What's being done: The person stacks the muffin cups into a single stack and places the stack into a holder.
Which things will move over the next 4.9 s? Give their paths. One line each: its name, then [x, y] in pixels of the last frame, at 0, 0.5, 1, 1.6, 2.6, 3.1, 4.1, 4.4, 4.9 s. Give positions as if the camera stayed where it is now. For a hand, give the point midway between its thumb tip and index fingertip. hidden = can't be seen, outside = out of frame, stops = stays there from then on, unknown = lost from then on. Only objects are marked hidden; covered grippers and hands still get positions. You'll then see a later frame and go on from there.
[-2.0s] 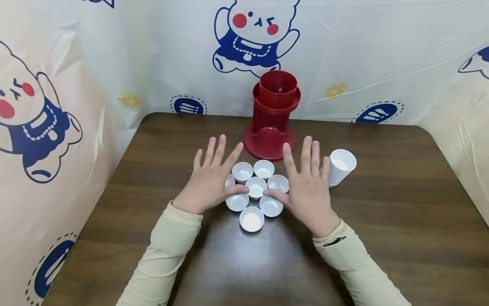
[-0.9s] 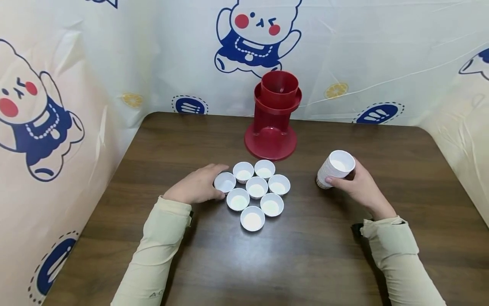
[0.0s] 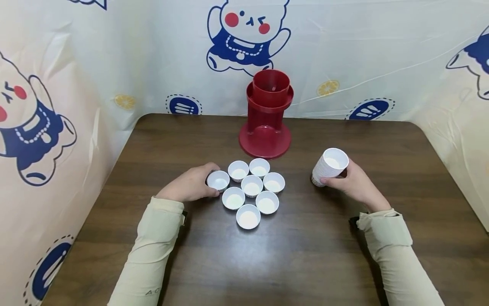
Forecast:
white muffin cup: [218, 181] [217, 178] [219, 173] [241, 164] [314, 149] [328, 151] [336, 159] stops
left hand: [211, 183] [210, 178] [214, 173] [236, 163] [309, 149] [324, 151] [329, 160] [314, 158] [244, 173]

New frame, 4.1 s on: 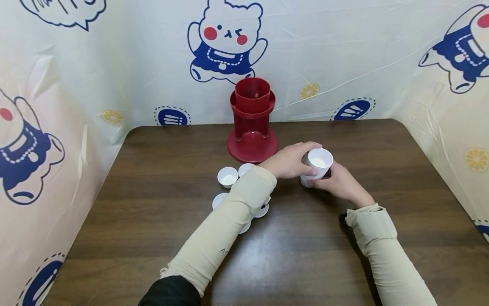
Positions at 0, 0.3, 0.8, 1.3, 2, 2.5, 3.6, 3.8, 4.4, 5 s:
white muffin cup: [220, 201] [220, 201] [220, 201] [222, 204] [216, 201] [214, 198] [251, 164] [268, 158] [301, 153] [313, 150]
left hand: [313, 160] [297, 159] [230, 178] [215, 203] [210, 201] [208, 199] [246, 164] [263, 158] [296, 153] [308, 149]

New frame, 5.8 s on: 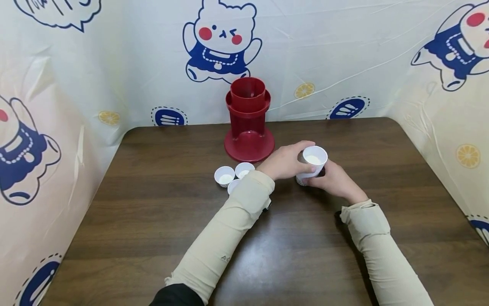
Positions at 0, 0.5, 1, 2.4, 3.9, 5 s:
white muffin cup: [224, 176] [224, 176] [224, 176] [217, 161] [294, 147] [316, 154]
left hand: [308, 156] [274, 156] [219, 172] [213, 161] [290, 147] [311, 152]

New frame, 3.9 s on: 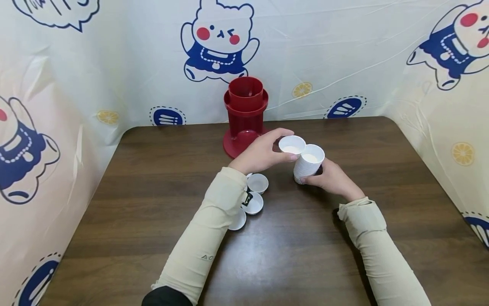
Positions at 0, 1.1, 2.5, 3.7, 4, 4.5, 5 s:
white muffin cup: [292, 146] [313, 153] stops
white muffin cup: [238, 220] hidden [233, 218] [235, 228] [237, 229] [233, 204] [257, 180]
left hand: [288, 146] [309, 151] [226, 210] [229, 229] [231, 232] [230, 205] [252, 179]

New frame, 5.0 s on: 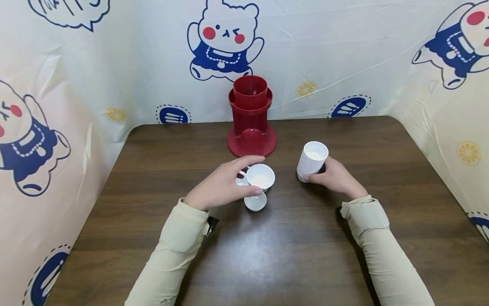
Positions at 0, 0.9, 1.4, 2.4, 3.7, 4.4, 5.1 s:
white muffin cup: [261, 177] [304, 145] [314, 141] [316, 152] stops
white muffin cup: hidden hidden hidden hidden [238, 185] [234, 173] [277, 146]
left hand: [256, 176] [300, 142] [310, 138] [297, 155] [232, 187] [230, 173] [272, 145]

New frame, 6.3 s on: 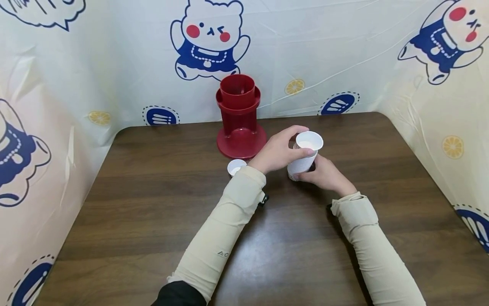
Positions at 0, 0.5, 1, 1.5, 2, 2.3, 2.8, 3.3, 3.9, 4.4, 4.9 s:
white muffin cup: [247, 201] [247, 201] [247, 201] [245, 200] [247, 203] [254, 217] [252, 198] [266, 158] [303, 143] [308, 142] [306, 149]
left hand: [303, 141] [297, 148] [269, 167] [238, 196] [241, 205] [248, 218] [249, 198] [263, 156] [298, 141] [304, 140] [301, 147]

